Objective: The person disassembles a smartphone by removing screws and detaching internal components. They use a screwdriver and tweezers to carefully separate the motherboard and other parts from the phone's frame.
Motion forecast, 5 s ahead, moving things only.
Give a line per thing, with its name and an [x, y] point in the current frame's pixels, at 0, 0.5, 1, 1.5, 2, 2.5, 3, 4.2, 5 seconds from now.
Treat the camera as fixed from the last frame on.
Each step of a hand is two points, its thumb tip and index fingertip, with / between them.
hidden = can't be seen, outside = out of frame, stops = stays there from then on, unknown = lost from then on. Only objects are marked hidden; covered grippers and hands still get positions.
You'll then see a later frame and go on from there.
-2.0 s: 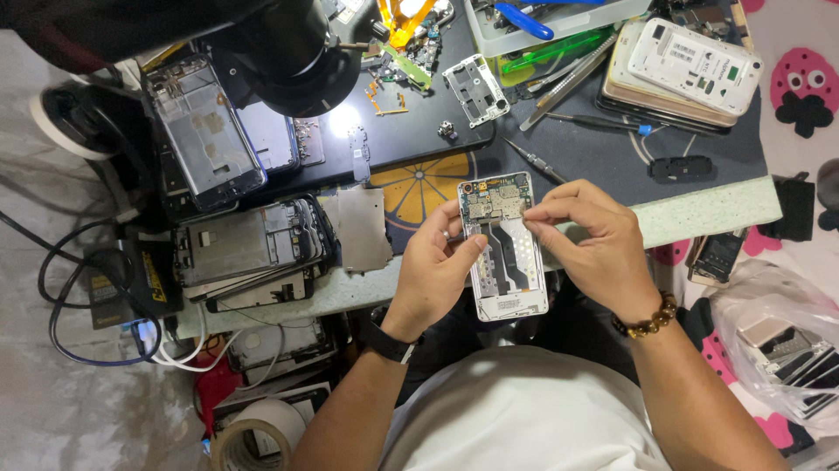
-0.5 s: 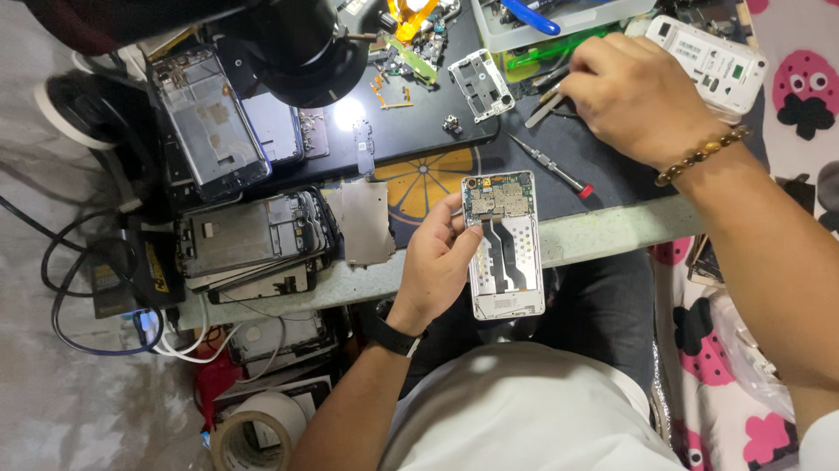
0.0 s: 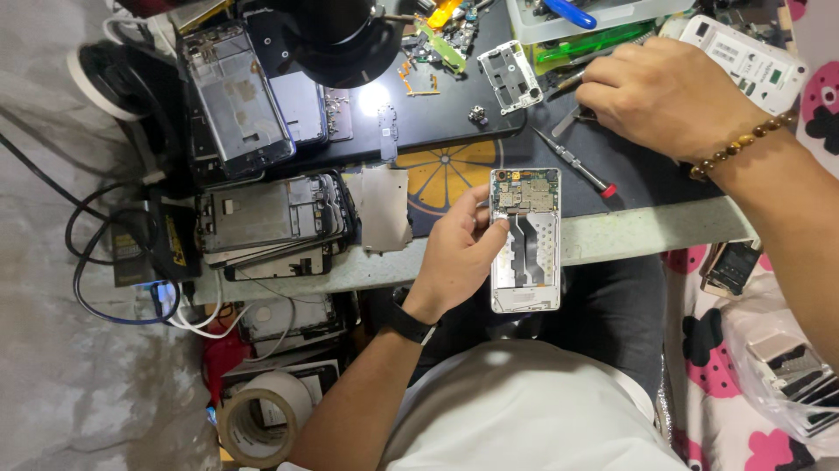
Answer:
opened white smartphone: [526, 241] [528, 243] [525, 246] [528, 247] [534, 248] [539, 249] [541, 249] [537, 254] [536, 254]
curved metal tweezers: [568, 120] [569, 103] [684, 107] [647, 184] [574, 219] [576, 225] [575, 229] [570, 230] [569, 233]
left hand: [506, 222]/[509, 187] [510, 224]/[512, 190] [506, 226]/[513, 190] [508, 227]/[513, 190] [517, 233]/[523, 197] [522, 239]/[532, 201] stops
right hand: [601, 109]/[598, 100] [599, 101]/[590, 84] [694, 102]/[710, 93] [660, 192]/[661, 176] [591, 236]/[595, 216] [586, 237]/[595, 222] [585, 238]/[594, 225] [588, 249]/[585, 235] [587, 255]/[584, 238]

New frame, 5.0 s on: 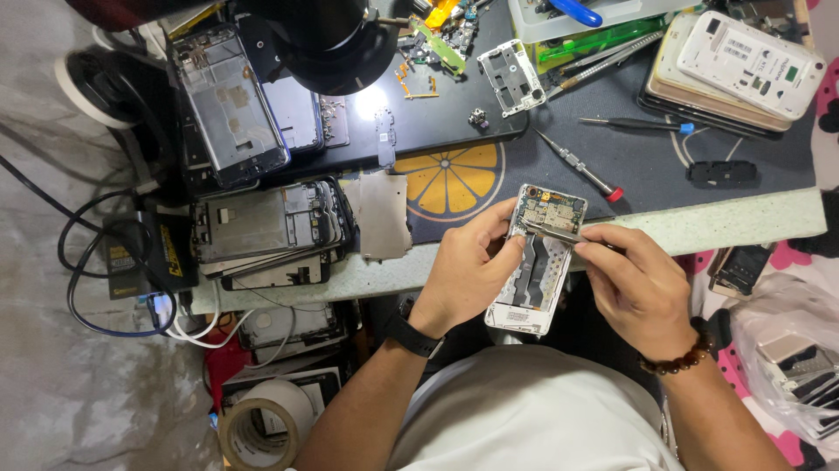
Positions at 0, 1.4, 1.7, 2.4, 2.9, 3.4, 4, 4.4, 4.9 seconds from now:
opened white smartphone: [536, 259] [537, 248] [538, 248] [521, 244] stops
curved metal tweezers: [570, 237] [557, 242] [554, 249] [564, 274] [574, 249] [604, 229] [612, 227] [597, 228] [594, 228]
right hand: [589, 260]/[585, 243] [544, 252]/[549, 220] [549, 248]/[542, 235] [551, 277]/[548, 250] [563, 244]/[556, 218] [576, 223]/[577, 216] [619, 234]/[633, 219] [619, 240]/[623, 236] [615, 249]/[615, 238]

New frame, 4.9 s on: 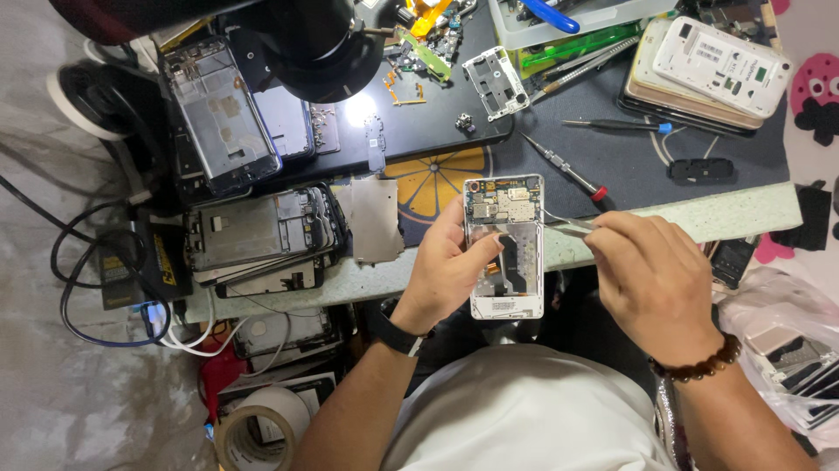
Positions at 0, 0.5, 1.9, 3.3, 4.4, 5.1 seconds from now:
opened white smartphone: [505, 247] [501, 253] [499, 274] [480, 248] stops
curved metal tweezers: [577, 228] [569, 228] [560, 247] [528, 192] [569, 200] [569, 200]
left hand: [499, 240]/[503, 199] [494, 236]/[503, 194] [496, 248]/[520, 211] [465, 204]/[478, 190] [472, 215]/[486, 203] [469, 213]/[483, 202]
right hand: [599, 247]/[597, 237] [570, 238]/[579, 235] [595, 279]/[584, 249] [544, 210]/[535, 191] outside outside

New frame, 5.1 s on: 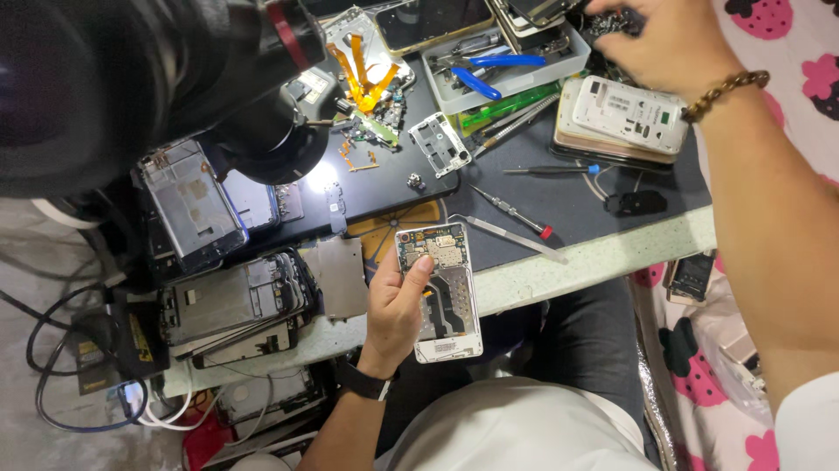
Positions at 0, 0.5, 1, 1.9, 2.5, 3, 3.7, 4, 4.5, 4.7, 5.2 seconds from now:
opened white smartphone: [439, 293] [442, 293] [438, 292] [441, 294] [443, 293] [444, 293] [442, 292] [450, 295] [448, 288] [448, 289] [450, 279]
blue-handled cutters: [485, 69] [483, 49] [490, 41] stops
metal craft knife: [514, 127] [514, 127] [514, 127] [514, 127] [514, 127] [514, 127] [514, 127] [514, 127] [514, 127] [514, 127] [510, 148]
left hand: [426, 257]/[438, 245] [427, 259]/[438, 244] [424, 260]/[436, 244] [427, 259]/[439, 245] [429, 259]/[440, 244] [430, 261]/[442, 245] [429, 259]/[438, 240] [444, 257]/[444, 239] [443, 254]/[427, 225] stops
right hand: [598, 49]/[598, 18] [493, 55]/[512, 51] [527, 4]/[531, 13] [512, 95]/[503, 83] [484, 109]/[487, 84] [549, 87]/[559, 76] [543, 115]/[536, 111] [521, 227]/[522, 221] [516, 132]/[512, 131] [514, 123]/[519, 128] [520, 142]/[510, 138]

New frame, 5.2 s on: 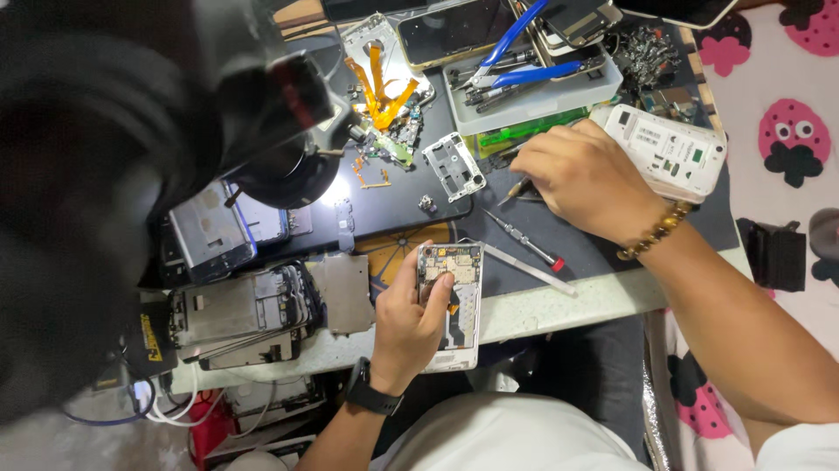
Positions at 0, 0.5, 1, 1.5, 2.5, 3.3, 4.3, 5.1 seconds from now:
opened white smartphone: [450, 306] [441, 295] [428, 338] [422, 358] [436, 340] [446, 322] stops
blue-handled cutters: [519, 59] [514, 47] [507, 52] [498, 61] stops
clear plastic tool box: [531, 89] [531, 89] [531, 89] [531, 89] [531, 89] [531, 89] [525, 112] [534, 89]
metal craft knife: [518, 190] [535, 188] stops
left hand: [448, 278]/[434, 244] [437, 275]/[419, 240] [423, 334]/[399, 305] [421, 359]/[401, 329] [427, 328]/[407, 296] [443, 296]/[429, 266] [442, 291]/[430, 266] [443, 287]/[432, 264]
right hand: [531, 175]/[522, 170] [555, 62]/[560, 48] [549, 64]/[549, 45] [556, 95]/[553, 85] [522, 166]/[510, 129] [540, 133]/[535, 109] [593, 118]/[610, 108] [598, 68]/[607, 63]

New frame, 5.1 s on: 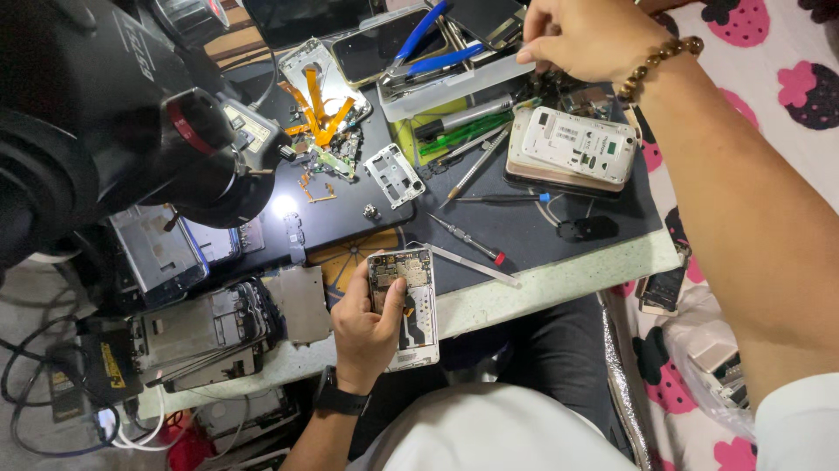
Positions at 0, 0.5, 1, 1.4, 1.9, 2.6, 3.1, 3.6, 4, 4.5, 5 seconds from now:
opened white smartphone: [404, 310] [403, 312] [405, 311] [403, 311] [406, 311] [405, 314] [410, 313] [411, 313] [420, 311] [421, 308] [405, 317]
clear plastic tool box: [455, 76] [457, 95] stops
left hand: [401, 280]/[388, 259] [402, 283]/[388, 263] [402, 282]/[388, 262] [400, 283]/[388, 261] [404, 282]/[391, 260] [403, 286]/[389, 264] [407, 284]/[396, 261] [410, 284]/[400, 260] [417, 285]/[400, 257] [417, 284]/[399, 255] [395, 295]/[383, 271]
right hand: [523, 53]/[532, 48] [552, 92]/[534, 82] [554, 98]/[534, 91] [577, 84]/[557, 75] [557, 124]/[553, 98] [603, 68]/[598, 69] [582, 78]/[586, 53] [553, 127]/[554, 123] [563, 334]/[557, 329] [559, 254]/[558, 252] [496, 243]/[490, 230]

